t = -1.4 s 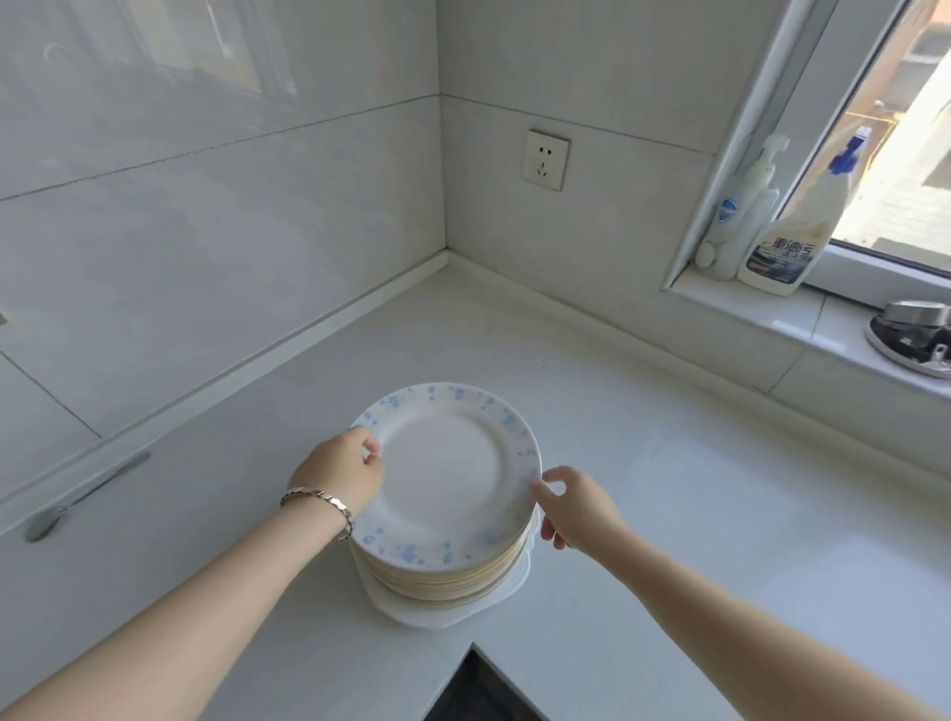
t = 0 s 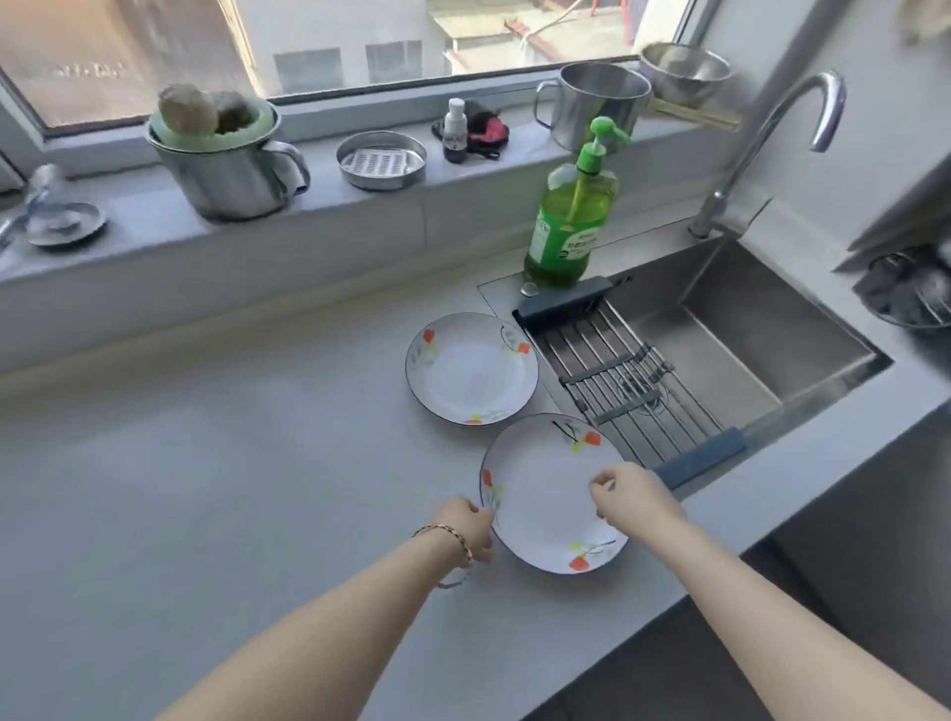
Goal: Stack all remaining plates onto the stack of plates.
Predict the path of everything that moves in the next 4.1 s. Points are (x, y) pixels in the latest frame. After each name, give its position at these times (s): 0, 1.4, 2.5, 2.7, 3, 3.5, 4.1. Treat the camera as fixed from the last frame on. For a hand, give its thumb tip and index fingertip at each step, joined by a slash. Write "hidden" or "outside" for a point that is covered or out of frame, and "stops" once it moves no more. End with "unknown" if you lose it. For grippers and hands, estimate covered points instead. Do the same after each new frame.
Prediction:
white plate with orange flowers: (554, 492) outside hidden hidden hidden hidden hidden
right hand: (599, 485)/(585, 491) outside outside outside outside outside (487, 430)/(485, 452)

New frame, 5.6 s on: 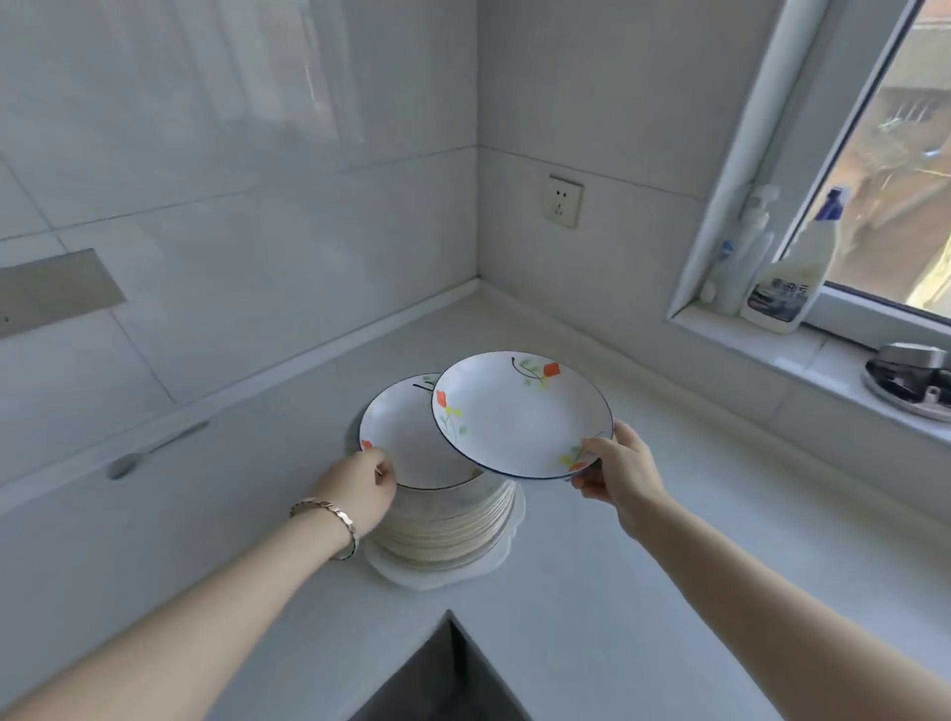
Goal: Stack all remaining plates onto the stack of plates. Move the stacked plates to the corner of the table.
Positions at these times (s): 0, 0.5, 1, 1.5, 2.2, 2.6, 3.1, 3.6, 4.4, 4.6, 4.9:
stack of plates with blue floral rim: (443, 517) (443, 517) (443, 517) (437, 520) (454, 485) (471, 406) (475, 339) (477, 337) (476, 314) stops
white plate with orange flowers: (412, 436) (412, 436) (412, 436) (449, 528) (469, 498) (485, 415) (486, 334) (486, 328) (483, 297) stops
white plate with orange flowers: (522, 415) (442, 434) (441, 441) (459, 450) (472, 424) (487, 360) (488, 294) (487, 288) (485, 263) stops
left hand: (386, 468)/(388, 485) (326, 419)/(338, 418) (306, 422)/(318, 420) (363, 540)/(367, 543) (392, 503)/(392, 505) (421, 424)/(420, 429) (441, 366)/(439, 360) (442, 367)/(435, 357) (446, 352)/(438, 339) stops
right hand: (585, 452)/(578, 438) (507, 424)/(494, 391) (502, 413)/(495, 415) (505, 536)/(494, 536) (512, 485)/(501, 476) (521, 405)/(511, 405) (524, 350)/(517, 344) (506, 370)/(505, 364) (509, 349)/(507, 342) stops

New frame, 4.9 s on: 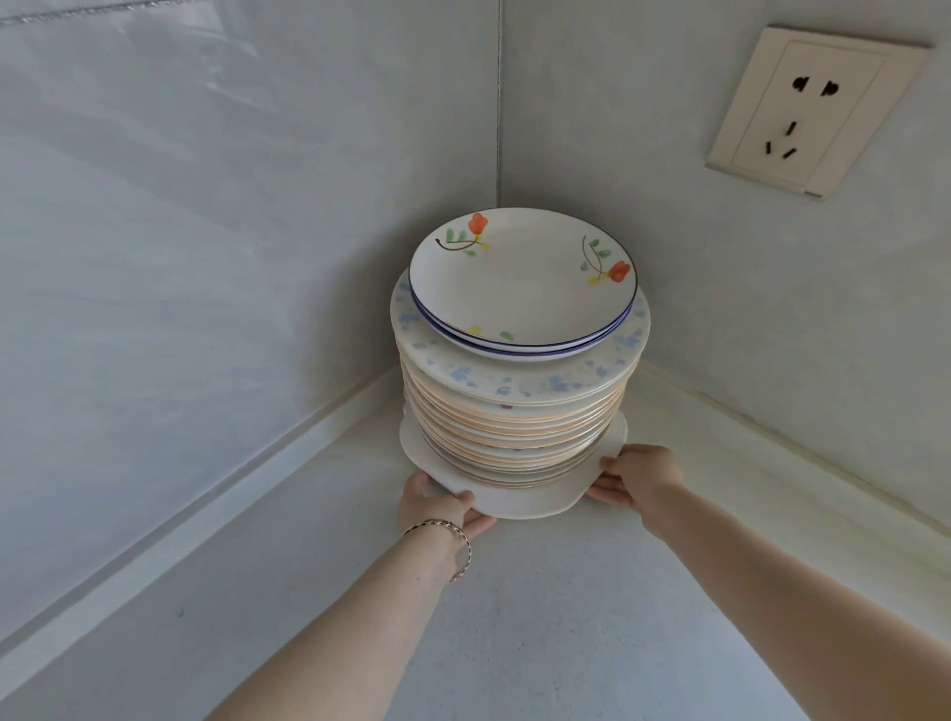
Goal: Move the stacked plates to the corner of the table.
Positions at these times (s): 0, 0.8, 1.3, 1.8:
white plate with orange flowers: (522, 354) (526, 361) (526, 369) (529, 373)
left hand: (475, 504)/(452, 464) (451, 273)/(440, 277) (419, 314)/(433, 313) (435, 290)/(409, 309)
right hand: (604, 471)/(598, 457) (611, 276)/(597, 283) (631, 320)/(605, 320) (640, 321)/(633, 352)

